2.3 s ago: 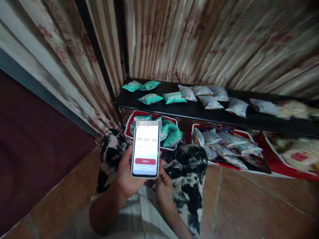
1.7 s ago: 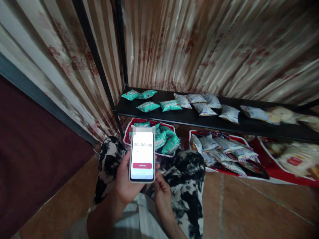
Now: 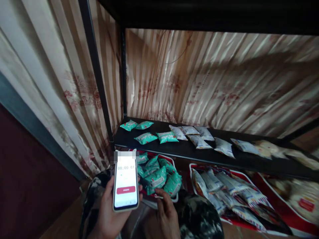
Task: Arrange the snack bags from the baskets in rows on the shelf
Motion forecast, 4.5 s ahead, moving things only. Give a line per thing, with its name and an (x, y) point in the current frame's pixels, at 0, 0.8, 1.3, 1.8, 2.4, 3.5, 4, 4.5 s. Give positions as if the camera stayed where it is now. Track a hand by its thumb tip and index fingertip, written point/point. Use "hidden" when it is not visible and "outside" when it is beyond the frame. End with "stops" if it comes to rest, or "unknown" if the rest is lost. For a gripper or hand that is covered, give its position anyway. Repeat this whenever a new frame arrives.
smartphone with timer: (126, 182) (116, 164) (126, 163) (121, 164) (116, 165) (118, 165) (125, 158) (132, 149)
green snack bag: (146, 138) (142, 133) (146, 130) (146, 130) (146, 130) (154, 133) (157, 132) (157, 132)
left hand: (120, 178)/(129, 173) (110, 161)/(120, 156) (120, 158)/(129, 154) (118, 161)/(122, 158) (112, 160)/(120, 156) (117, 166)/(116, 158) unknown
right hand: (158, 198)/(156, 192) (145, 143)/(143, 137) (152, 166)/(147, 161) unknown

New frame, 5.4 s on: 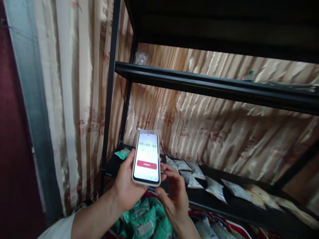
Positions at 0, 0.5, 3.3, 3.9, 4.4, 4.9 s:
smartphone with timer: (148, 158) (167, 133) (183, 64) (182, 65) (181, 67) (178, 69)
left hand: (137, 149)/(156, 152) (152, 125)/(176, 127) (170, 55)/(185, 66) (175, 59)/(180, 69) (175, 58)/(179, 72) (174, 68)/(177, 83)
right hand: (157, 188)/(164, 174) (178, 161)/(189, 151) (191, 57)/(194, 67) (186, 58)/(191, 68) (186, 63)/(187, 71) (193, 72)/(191, 80)

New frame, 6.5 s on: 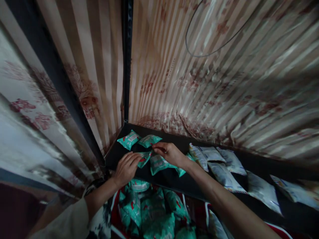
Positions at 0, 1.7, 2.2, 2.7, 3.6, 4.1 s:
green snack bag: (144, 158) (139, 116) (134, 119) (134, 118) (133, 114) (133, 114)
green snack bag: (129, 139) (135, 136) (134, 136) (134, 135) (133, 133) (135, 126)
left hand: (136, 162)/(142, 159) (137, 134)/(133, 129) (137, 136)/(133, 131) (138, 135)/(133, 129) (131, 126)/(131, 126) (127, 128)/(131, 123)
right hand: (155, 150)/(150, 149) (140, 121)/(141, 117) (135, 123)/(136, 119) (137, 124)/(139, 119) (140, 125)/(138, 124) (143, 125)/(138, 126)

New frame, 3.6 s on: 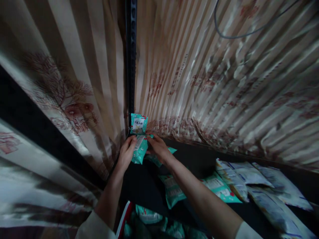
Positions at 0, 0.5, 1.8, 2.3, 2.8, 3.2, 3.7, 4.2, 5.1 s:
green snack bag: (140, 148) (141, 140) (135, 129) (135, 129) (136, 133) (132, 130) stops
green snack bag: (157, 158) (157, 158) (157, 158) (157, 158) (157, 158) (157, 158) (151, 157) (134, 151) (128, 146)
left hand: (136, 138)/(136, 136) (131, 142)/(135, 135) (129, 137)/(131, 133) (131, 138)/(132, 135) (134, 142)/(133, 137) (144, 155)/(145, 149) (140, 154)/(142, 151) (134, 154)/(131, 144) (130, 149)/(121, 138)
right hand: (147, 136)/(145, 133) (151, 136)/(145, 137) (136, 135)/(140, 132) (136, 134)/(140, 134) (148, 137)/(148, 131) (171, 160)/(160, 146) (156, 159)/(154, 149) (141, 149)/(139, 147) (133, 153)/(129, 159)

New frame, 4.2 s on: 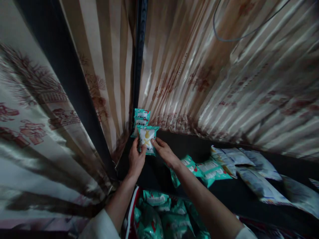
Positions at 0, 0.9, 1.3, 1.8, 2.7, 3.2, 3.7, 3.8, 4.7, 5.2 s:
green snack bag: (147, 140) (141, 136) (146, 142) (140, 133) (137, 133) (136, 133) (136, 136) stops
green snack bag: (185, 169) (185, 169) (185, 169) (185, 169) (185, 169) (185, 169) (188, 170) (189, 170) (156, 170) (134, 147)
left hand: (143, 145)/(138, 137) (139, 140)/(130, 131) (145, 146)/(145, 132) (136, 139)/(128, 129) (135, 145)/(133, 136) (136, 146)/(133, 137) (183, 183)/(184, 164) (185, 188)/(188, 168) (142, 179)/(143, 166) (132, 167)/(132, 157)
right hand: (151, 139)/(148, 138) (144, 143)/(139, 149) (152, 147)/(152, 138) (142, 138)/(146, 134) (142, 131)/(143, 129) (145, 136)/(147, 132) (196, 183)/(198, 174) (193, 185)/(197, 175) (154, 180)/(156, 169) (133, 155)/(139, 146)

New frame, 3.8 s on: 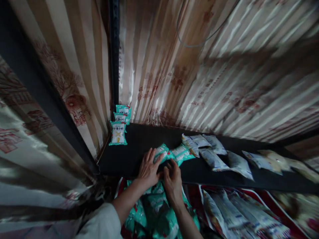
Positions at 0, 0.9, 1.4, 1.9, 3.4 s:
green snack bag: (162, 154) (135, 156) (116, 140) (115, 139) (113, 141)
left hand: (160, 169)/(163, 153) (123, 167)/(124, 157) (114, 159)/(114, 149) (114, 155)/(113, 146) (128, 222)/(139, 203)
right hand: (166, 165)/(169, 158) (132, 165)/(135, 157) (115, 148)/(121, 140) (118, 147)/(124, 139) (152, 210)/(148, 204)

